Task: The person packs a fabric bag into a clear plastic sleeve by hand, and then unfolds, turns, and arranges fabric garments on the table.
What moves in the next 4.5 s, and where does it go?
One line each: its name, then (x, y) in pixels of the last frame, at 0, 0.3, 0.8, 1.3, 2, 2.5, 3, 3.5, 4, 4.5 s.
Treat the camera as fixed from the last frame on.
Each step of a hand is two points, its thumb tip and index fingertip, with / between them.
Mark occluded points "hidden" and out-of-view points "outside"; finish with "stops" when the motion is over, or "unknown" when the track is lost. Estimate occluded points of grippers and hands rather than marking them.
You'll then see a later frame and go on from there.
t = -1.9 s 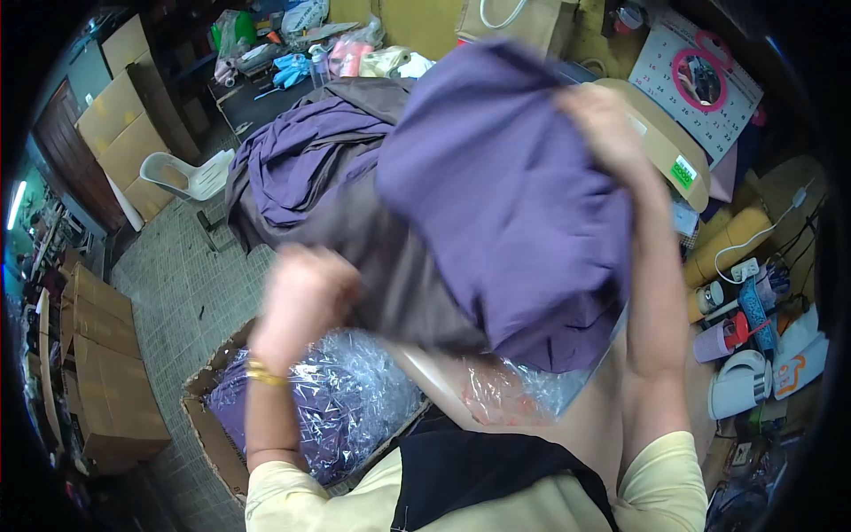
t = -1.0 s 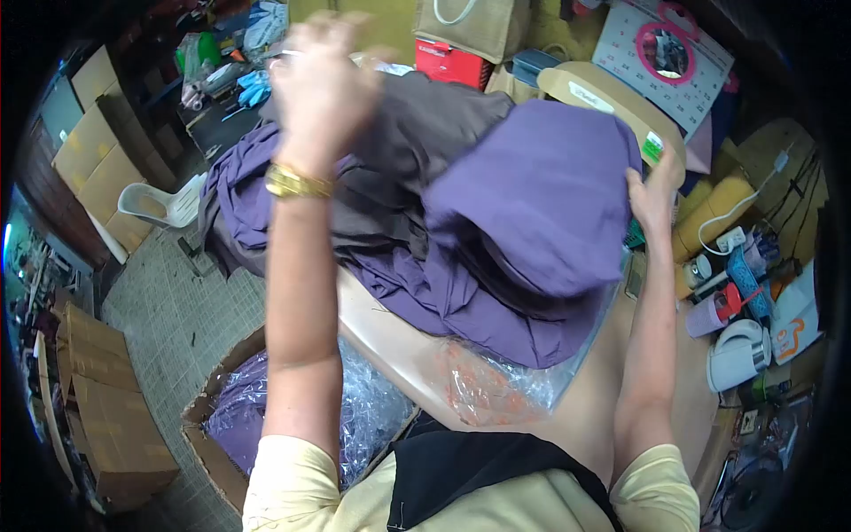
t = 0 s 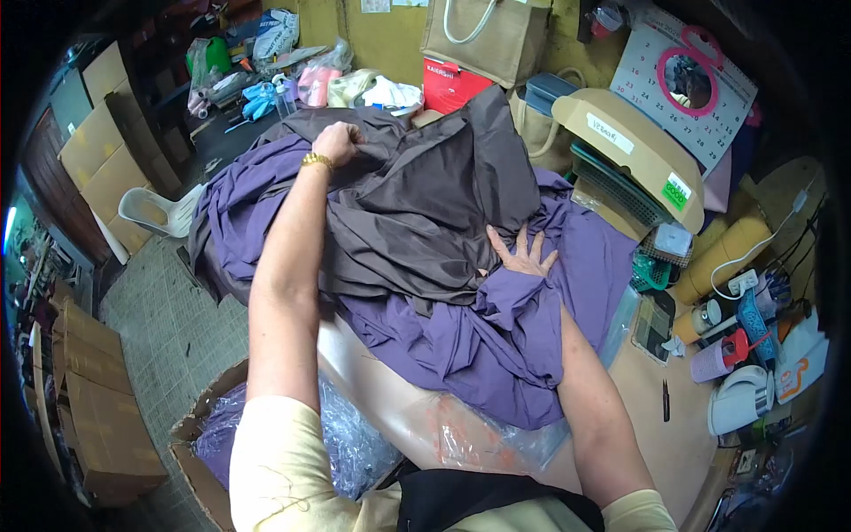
purple and grey garment: (312, 140) (346, 119) (427, 121) (439, 142) (489, 226) (436, 235) (436, 235) (436, 235) (436, 235) hidden
purple and grey garment: hidden hidden hidden hidden (269, 193) (269, 193) (306, 102) (446, 263) (497, 129) (480, 243)
left hand: (355, 147)/(359, 142) (367, 47)/(366, 44) unknown

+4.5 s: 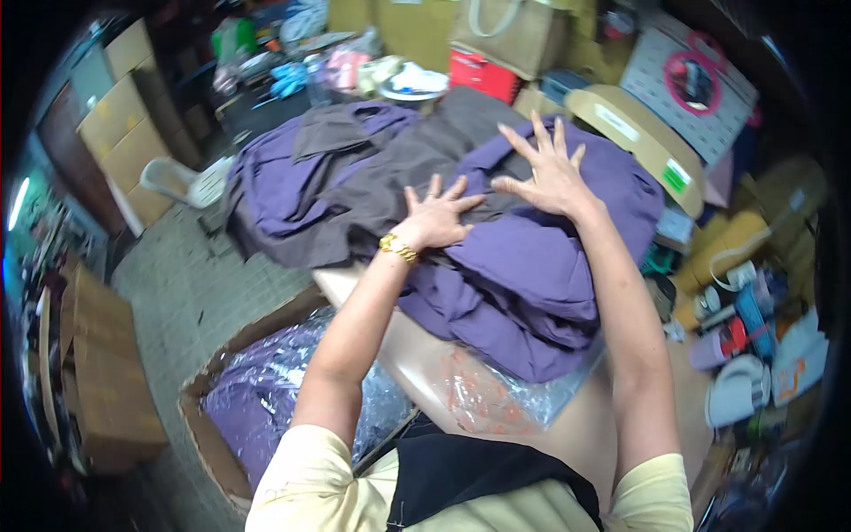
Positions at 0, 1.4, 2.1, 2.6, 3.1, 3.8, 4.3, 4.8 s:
purple and grey garment: (499, 206) (583, 217) (583, 217) (583, 217) hidden hidden hidden hidden
purple and grey garment: (312, 153) (429, 183) (455, 225) (617, 107) (472, 230) (637, 203) (541, 212) (497, 211)
left hand: (471, 227)/(480, 195) (514, 290)/(493, 225) (500, 218)/(483, 181) outside (399, 160)/(418, 147) (333, 103)/(341, 89) (403, 137)/(396, 135) (339, 189)/(329, 186)
right hand: (499, 188)/(509, 134) (536, 197)/(523, 189) (546, 155)/(539, 164) (598, 134)/(534, 109) (519, 267)/(567, 142) (673, 141)/(653, 135) (499, 188)/(512, 151) (509, 182)/(509, 150)

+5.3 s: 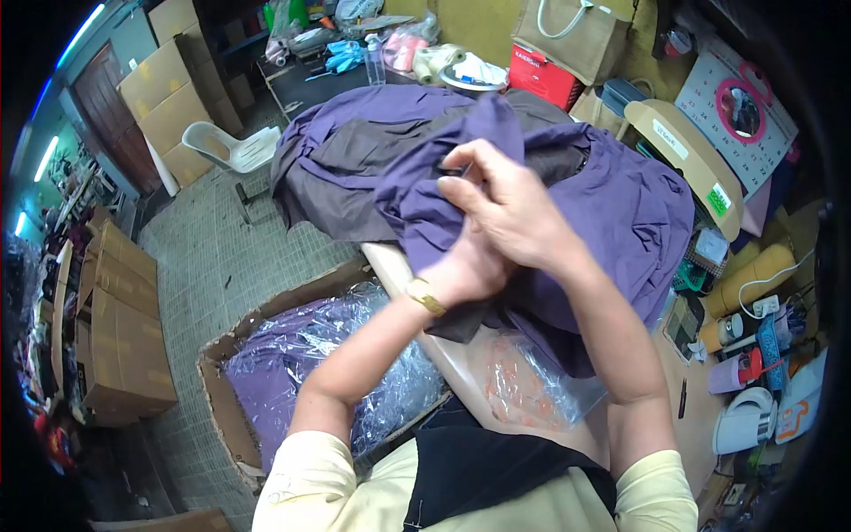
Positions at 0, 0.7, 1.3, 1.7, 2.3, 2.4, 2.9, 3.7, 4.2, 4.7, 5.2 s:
purple and grey garment: (445, 193) (464, 227) (342, 111) (427, 158) (561, 196) (544, 199) (541, 186) (541, 186) hidden hidden hidden
purple and grey garment: hidden hidden hidden hidden (366, 126) (366, 126) (370, 134) (459, 147) (539, 172) (524, 185) (524, 185)
purple and grey garment: hidden hidden hidden hidden hidden hidden hidden (341, 117) (341, 117) (341, 117) (368, 120)
left hand: (514, 247)/(526, 222) (406, 248)/(401, 234) outside (406, 29)/(414, 17) (547, 263)/(556, 254) (548, 276)/(557, 267) (348, 118)/(335, 116) (493, 239)/(482, 199) (523, 277)/(535, 267) (424, 181)/(433, 175) (352, 96)/(346, 87)
right hand: (445, 191)/(460, 157) (479, 124)/(496, 113) (578, 12)/(571, 12) (522, 120)/(514, 124) (670, 221)/(670, 185) (594, 210)/(588, 152) (492, 213)/(492, 182) (483, 101)/(501, 86) (702, 168)/(720, 153) (528, 203)/(540, 165) (530, 204)/(539, 169)

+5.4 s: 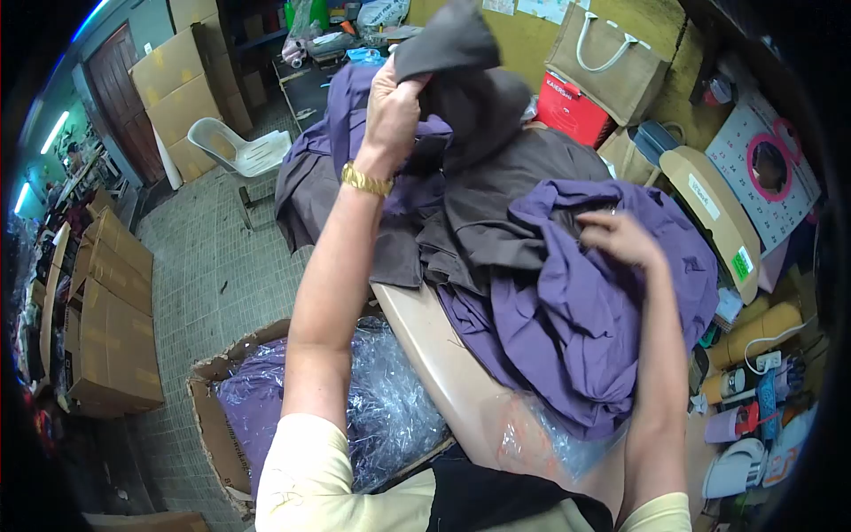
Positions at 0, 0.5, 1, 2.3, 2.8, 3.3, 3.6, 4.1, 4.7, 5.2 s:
purple and grey garment: (419, 106) (379, 294) (554, 214) (555, 258) hidden hidden hidden hidden hidden hidden
purple and grey garment: hidden hidden hidden (505, 98) (572, 226) (584, 232) (578, 268) (567, 296) (565, 278) (565, 278)
left hand: (413, 63)/(425, 43) (273, 77)/(261, 99) (286, 65)/(344, 52) (555, 106)/(555, 86) (536, 328)/(579, 327) (628, 392)/(671, 337) (558, 331)/(585, 296) (558, 285)/(562, 255) (416, 186)/(385, 155) (392, 166)/(376, 146)
right hand: (590, 227)/(589, 208) (534, 213)/(483, 152) (717, 168)/(718, 143) (519, 263)/(529, 215) (672, 250)/(682, 191) (751, 212)/(766, 201) (612, 258)/(628, 222) (547, 235)/(546, 195) (509, 242)/(514, 208) unknown

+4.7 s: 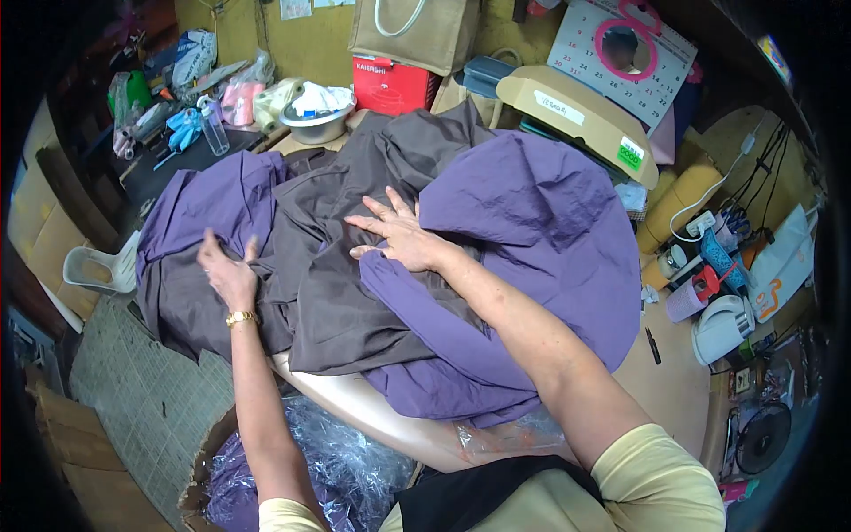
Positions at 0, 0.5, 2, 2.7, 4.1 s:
purple and grey garment: (213, 246) (214, 250) (208, 246) (490, 192) (428, 259)
purple and grey garment: hidden hidden hidden (171, 282) (196, 245)
left hand: (252, 242)/(210, 227) (224, 231)/(203, 218) (249, 224)/(240, 219) (404, 322)/(391, 315) (148, 214)/(150, 213)

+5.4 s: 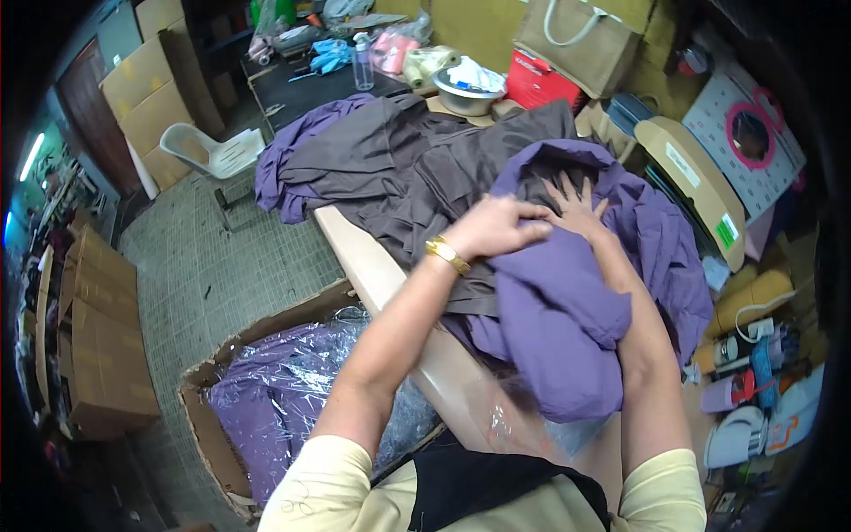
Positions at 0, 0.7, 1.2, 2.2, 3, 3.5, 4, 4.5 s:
purple and grey garment: (539, 233) (553, 284) (553, 284) (553, 284) hidden hidden hidden hidden
purple and grey garment: (332, 146) (343, 146) (516, 83) (551, 63) (541, 237) stops
purple and grey garment: hidden hidden (344, 148) (344, 148) (344, 148) (371, 136) (590, 81) (559, 235)
left hand: (537, 220)/(534, 202) (344, 134)/(327, 132) (596, 128)/(589, 122) unknown

